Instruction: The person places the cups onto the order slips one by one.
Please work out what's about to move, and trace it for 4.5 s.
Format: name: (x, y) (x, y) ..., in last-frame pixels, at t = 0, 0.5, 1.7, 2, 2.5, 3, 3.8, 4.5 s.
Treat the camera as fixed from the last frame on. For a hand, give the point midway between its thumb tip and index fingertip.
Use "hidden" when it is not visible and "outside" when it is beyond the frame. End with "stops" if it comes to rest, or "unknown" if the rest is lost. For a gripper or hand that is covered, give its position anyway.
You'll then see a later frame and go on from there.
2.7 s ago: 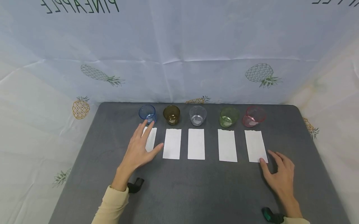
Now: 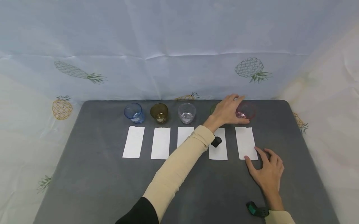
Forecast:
pink glass cup: (246, 112) (247, 113) (247, 104) (252, 109) (260, 120) (262, 126) (257, 136) (254, 139)
left hand: (249, 109) (249, 112) (251, 103) (255, 109) (264, 120) (265, 127) (261, 136) (258, 139)

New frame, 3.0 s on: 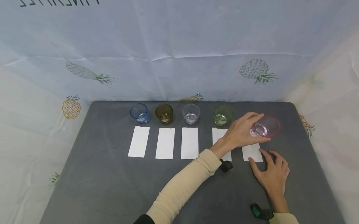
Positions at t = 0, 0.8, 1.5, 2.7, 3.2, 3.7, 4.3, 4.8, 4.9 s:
pink glass cup: (266, 128) (262, 137) (259, 140) stops
left hand: (269, 128) (265, 137) (262, 140) (262, 141) (262, 142) (262, 141) (261, 136) (256, 128) (254, 127)
right hand: (258, 157) (259, 158) (259, 157) (259, 157) (259, 158) (258, 160) (258, 159) (264, 150) (264, 148)

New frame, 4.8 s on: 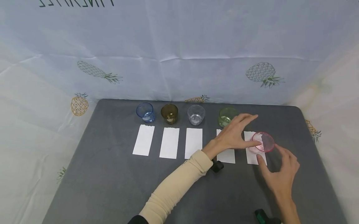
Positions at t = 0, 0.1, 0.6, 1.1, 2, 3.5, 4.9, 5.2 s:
green glass cup: (227, 116) (227, 116) (227, 116) (227, 116) (227, 116) (231, 115) (234, 126) (234, 130)
left hand: (261, 130) (260, 129) (250, 118) (240, 113) (234, 114) (234, 113) (238, 126) (238, 130)
right hand: (269, 153) (268, 151) (252, 146) (232, 152) (229, 156) stops

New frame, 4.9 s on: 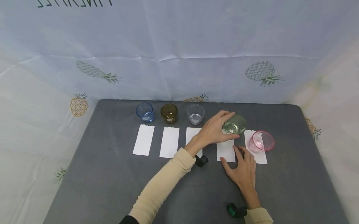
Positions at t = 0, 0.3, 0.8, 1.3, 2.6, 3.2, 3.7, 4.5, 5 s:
green glass cup: (234, 125) (234, 129) (232, 133) (231, 137) (229, 140) stops
left hand: (238, 125) (238, 129) (237, 133) (235, 136) (232, 140) stops

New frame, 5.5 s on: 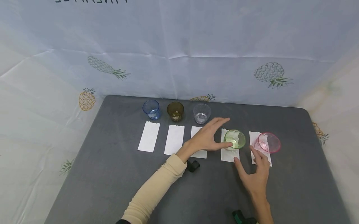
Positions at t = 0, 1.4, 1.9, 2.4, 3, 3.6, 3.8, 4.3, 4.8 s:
left hand: (232, 132) (204, 111) (203, 110) (205, 111) (204, 112) (204, 112) (205, 113) (204, 113) (203, 115)
right hand: (245, 155) (205, 153) (202, 153) stops

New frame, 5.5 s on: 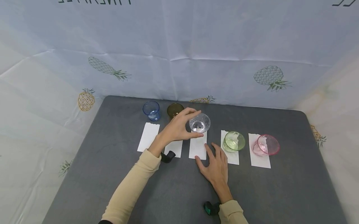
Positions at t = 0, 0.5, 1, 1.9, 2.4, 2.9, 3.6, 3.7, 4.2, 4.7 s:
clear glass cup: (199, 123) (200, 132) (200, 136) stops
left hand: (202, 124) (202, 132) (202, 137) (202, 138) (202, 138) (202, 138) (202, 138) (202, 138) (192, 123) (183, 113)
right hand: (202, 153) (202, 153) (202, 153) (202, 153) (202, 153) (202, 154) (198, 162) (195, 162) (188, 159) (180, 154)

